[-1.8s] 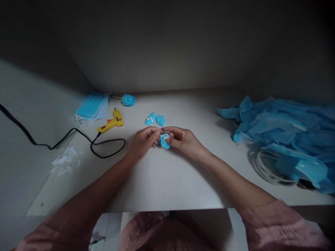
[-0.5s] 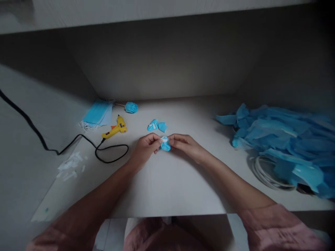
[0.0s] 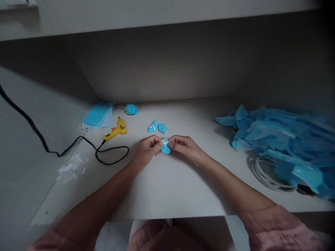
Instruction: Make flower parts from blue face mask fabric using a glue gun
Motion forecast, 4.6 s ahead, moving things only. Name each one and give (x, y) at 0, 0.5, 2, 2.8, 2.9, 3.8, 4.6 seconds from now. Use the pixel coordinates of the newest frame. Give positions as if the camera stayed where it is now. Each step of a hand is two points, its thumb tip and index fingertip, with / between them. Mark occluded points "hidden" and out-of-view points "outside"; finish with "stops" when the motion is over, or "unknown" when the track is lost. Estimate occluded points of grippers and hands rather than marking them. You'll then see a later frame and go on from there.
right hand: (167, 145)/(167, 148) (169, 143)/(168, 148) (167, 145)/(163, 137) (167, 147)/(162, 136) (168, 147)/(163, 136) (168, 146)/(163, 136) (168, 142)/(164, 142)

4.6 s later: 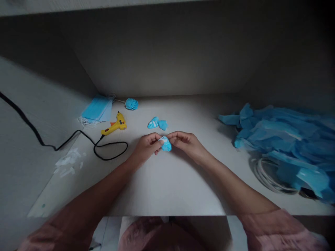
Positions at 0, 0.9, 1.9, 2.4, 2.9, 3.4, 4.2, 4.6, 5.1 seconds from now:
left hand: (165, 141)/(162, 144) (166, 141)/(163, 145) (162, 138)/(162, 141) (162, 139)/(164, 141) (163, 139)/(165, 142) (163, 141)/(164, 144) (162, 140)/(163, 145) (158, 135)/(160, 135) (165, 142)/(163, 144)
right hand: (169, 139)/(164, 139) (169, 141)/(168, 145) (169, 140)/(170, 143) (169, 140)/(169, 145) (170, 142)/(168, 145) (169, 142)/(168, 146) (170, 143)/(168, 146) (170, 139)/(170, 142) (170, 139)/(169, 143)

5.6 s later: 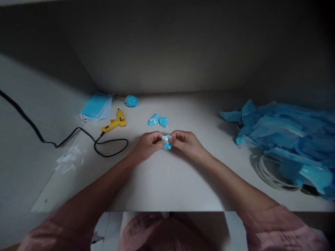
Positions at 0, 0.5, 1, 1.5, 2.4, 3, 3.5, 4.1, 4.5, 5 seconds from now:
blue fabric petal with white tape: (167, 142) (165, 142) (166, 141) (166, 141) (166, 141) (167, 140) (165, 136) (162, 132) (162, 131) (166, 134)
right hand: (167, 139)/(169, 144) (169, 139)/(167, 139) (168, 140)/(168, 140) (169, 139)/(168, 140) (171, 137)/(168, 141) (173, 135)/(171, 139) (146, 131)/(142, 135) (36, 156)/(51, 159) (181, 123)/(178, 117) (170, 134)/(170, 137)

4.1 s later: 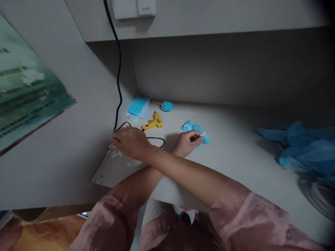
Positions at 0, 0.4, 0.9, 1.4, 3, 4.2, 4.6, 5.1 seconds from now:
blue fabric petal with white tape: (204, 137) (207, 137) (213, 140) (212, 140) (226, 139) (217, 147) (217, 146) (214, 152)
blue fabric petal with white tape: hidden (196, 147) (196, 147) (196, 147) (196, 147) (208, 149) (208, 148) (207, 145)
left hand: (200, 136)/(203, 140) (205, 135)/(202, 139) (211, 139)/(206, 138) (212, 140)/(205, 142) (140, 156)/(145, 155) (208, 148)/(206, 144) (207, 147)/(204, 152) (203, 146)/(201, 149)
right hand: (111, 138)/(115, 143) (231, 132)/(225, 127) (220, 140)/(216, 143) (223, 141)/(212, 140) (229, 141)/(223, 128) (221, 150)/(211, 138) (221, 148)/(212, 136) (219, 155)/(209, 138)

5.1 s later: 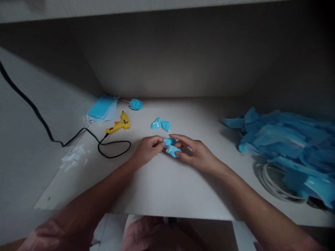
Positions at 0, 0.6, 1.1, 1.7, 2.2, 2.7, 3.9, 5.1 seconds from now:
blue fabric petal with white tape: (168, 143) (171, 146) (172, 149) (172, 145) (172, 143) stops
right hand: (178, 152)/(169, 136) (177, 156)/(168, 132) (178, 156)/(169, 132) (180, 150)/(175, 126) (180, 149)/(175, 127) (180, 149)/(174, 128) (177, 145)/(171, 135) (178, 144)/(172, 134)

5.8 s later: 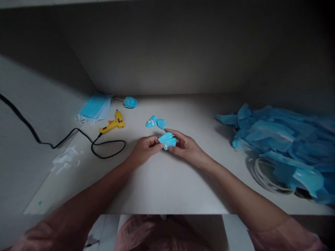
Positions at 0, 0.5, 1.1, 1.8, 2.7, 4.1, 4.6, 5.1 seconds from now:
blue fabric petal with white tape: (169, 142) (169, 145) (163, 146) stops
blue fabric petal with white tape: (152, 121) (152, 121) (152, 121) (156, 128) (163, 141) (162, 135) stops
left hand: (164, 145)/(159, 149) (164, 146)/(159, 151) (151, 133)/(154, 133) (152, 134)/(156, 136) (156, 134)/(159, 143) (160, 140)/(161, 141) (160, 141)/(160, 142) (158, 142)/(161, 144)
right hand: (168, 148)/(164, 130) (174, 141)/(169, 132) (174, 139)/(165, 133) (161, 130)/(161, 130) (167, 137)/(163, 133) (166, 138)/(164, 130) stops

